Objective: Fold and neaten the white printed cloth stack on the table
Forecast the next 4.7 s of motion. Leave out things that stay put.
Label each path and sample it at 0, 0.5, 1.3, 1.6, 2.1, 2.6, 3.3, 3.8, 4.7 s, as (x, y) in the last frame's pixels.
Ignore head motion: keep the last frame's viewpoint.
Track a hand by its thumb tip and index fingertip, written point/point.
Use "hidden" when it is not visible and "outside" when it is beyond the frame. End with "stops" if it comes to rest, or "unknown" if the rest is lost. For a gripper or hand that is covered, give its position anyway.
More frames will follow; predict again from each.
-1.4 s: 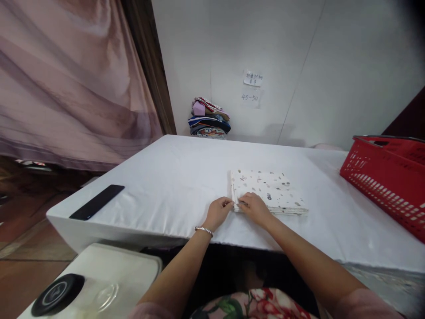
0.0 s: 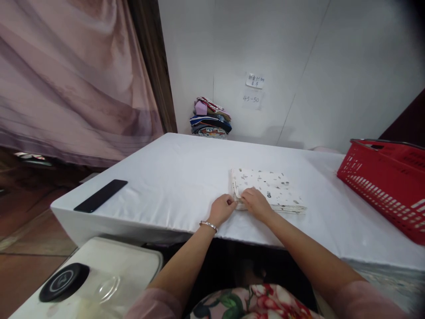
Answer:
folded white printed cloth: (265, 190) (265, 189) (262, 190) (263, 190) (262, 188) (260, 189) (261, 190) (265, 184) (272, 184)
left hand: (236, 203)/(233, 205) (233, 202)/(234, 206) (236, 199)/(233, 203) (235, 198)/(232, 193) (236, 193)/(237, 195) (243, 187)/(242, 180) (243, 185)/(242, 178) (252, 186)/(247, 178) (240, 174)/(242, 171)
right hand: (242, 198)/(242, 202) (240, 204)/(239, 206) (302, 208)/(296, 205) (297, 197)/(297, 195) (288, 195)/(290, 184) (269, 186)/(271, 180) (282, 189)/(285, 185) (281, 178)/(284, 170) (250, 208)/(250, 191)

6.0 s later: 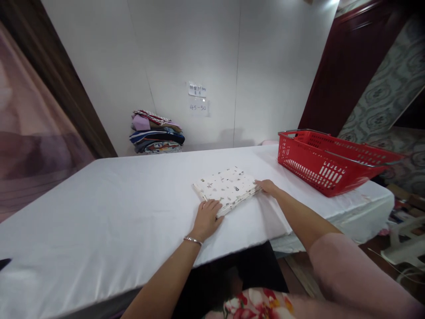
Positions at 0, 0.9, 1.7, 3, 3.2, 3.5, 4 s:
left hand: (221, 217)/(224, 206) (203, 214)/(204, 203) (202, 214)/(205, 204) (210, 192)/(207, 194) (207, 193)/(203, 186) (205, 195)/(201, 187) (210, 181)/(205, 176)
right hand: (254, 182)/(258, 189) (250, 193)/(257, 199) (254, 196)/(257, 198) (237, 196)/(237, 189) (235, 192)/(234, 188) (230, 180)/(233, 174) (230, 182)/(233, 176)

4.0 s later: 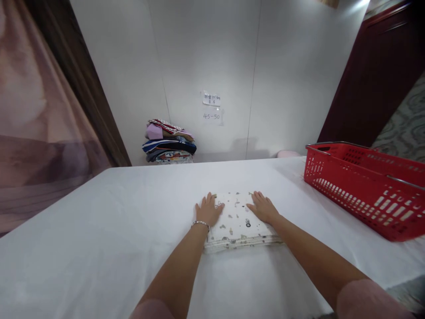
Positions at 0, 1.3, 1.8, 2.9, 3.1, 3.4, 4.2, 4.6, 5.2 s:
folded white printed cloth: (238, 219) (235, 219) (236, 220) (239, 225) (238, 227) (241, 229) stops
left hand: (224, 202)/(218, 194) (210, 213)/(200, 211) (208, 226)/(195, 217) (204, 235)/(195, 229) (205, 249)/(198, 231) (205, 253)/(200, 234) (201, 253)/(200, 241) (199, 253)/(198, 252) (198, 256)/(200, 252)
right hand: (248, 204)/(251, 195) (263, 224)/(267, 212) (267, 236)/(273, 221) (278, 238)/(279, 218) (257, 243)/(251, 237) (220, 250)/(215, 249) (209, 250)/(210, 252) (210, 243)/(211, 251) (205, 252)/(208, 253)

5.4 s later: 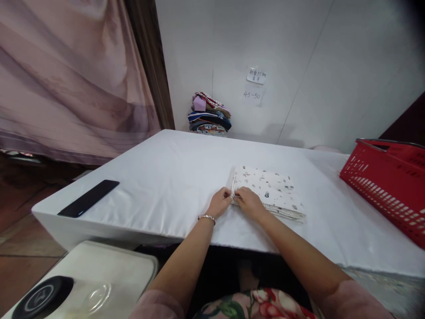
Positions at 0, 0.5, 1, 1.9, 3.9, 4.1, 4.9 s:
folded white printed cloth: (267, 191) (267, 191) (268, 191) (267, 191) (262, 188) (262, 188) (256, 192)
left hand: (229, 199)/(231, 196) (228, 198)/(229, 203) (230, 199)/(231, 203) (229, 199)/(230, 203) (231, 203)/(234, 195) (228, 198)/(231, 194) (220, 178)/(223, 175)
right hand: (236, 198)/(236, 198) (238, 197)/(238, 201) (236, 200)/(237, 202) (238, 197)/(237, 200) (283, 186)/(284, 181) (288, 191)/(295, 184) (280, 187)/(281, 181)

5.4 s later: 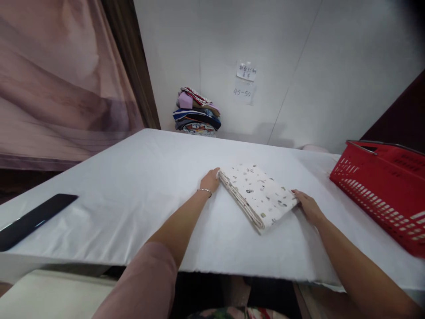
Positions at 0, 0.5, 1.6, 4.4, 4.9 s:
left hand: (218, 178)/(220, 170) (235, 194)/(235, 196) (237, 193)/(236, 196) (248, 206)/(247, 210) (253, 208)/(250, 209)

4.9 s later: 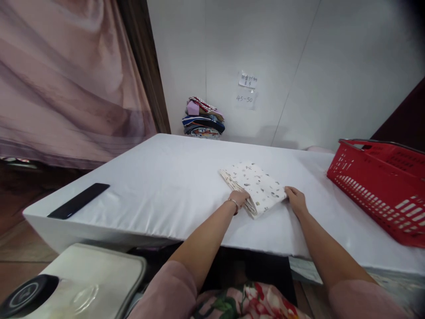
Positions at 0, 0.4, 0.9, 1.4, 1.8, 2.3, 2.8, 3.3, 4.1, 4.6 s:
folded white printed cloth: (253, 187) (253, 187) (254, 188) (254, 188) (252, 188) (255, 188) (253, 191) (252, 191) (253, 198) (255, 198)
left hand: (249, 198)/(246, 198) (248, 200)/(246, 203) (250, 195)/(248, 201) (245, 200)/(244, 202) (241, 196)/(237, 194) (231, 177)/(231, 176) (228, 170)/(227, 169) (225, 168)/(225, 168) (227, 181)/(223, 179) (226, 177)/(224, 183)
right hand: (286, 189)/(283, 188) (286, 188)/(283, 188) (286, 189)/(283, 189) (286, 188)/(283, 189) (282, 189)/(282, 187) (282, 189)/(281, 187) (282, 189)/(282, 187) (282, 189)/(282, 186) (272, 188)/(272, 181) (278, 200)/(283, 193)

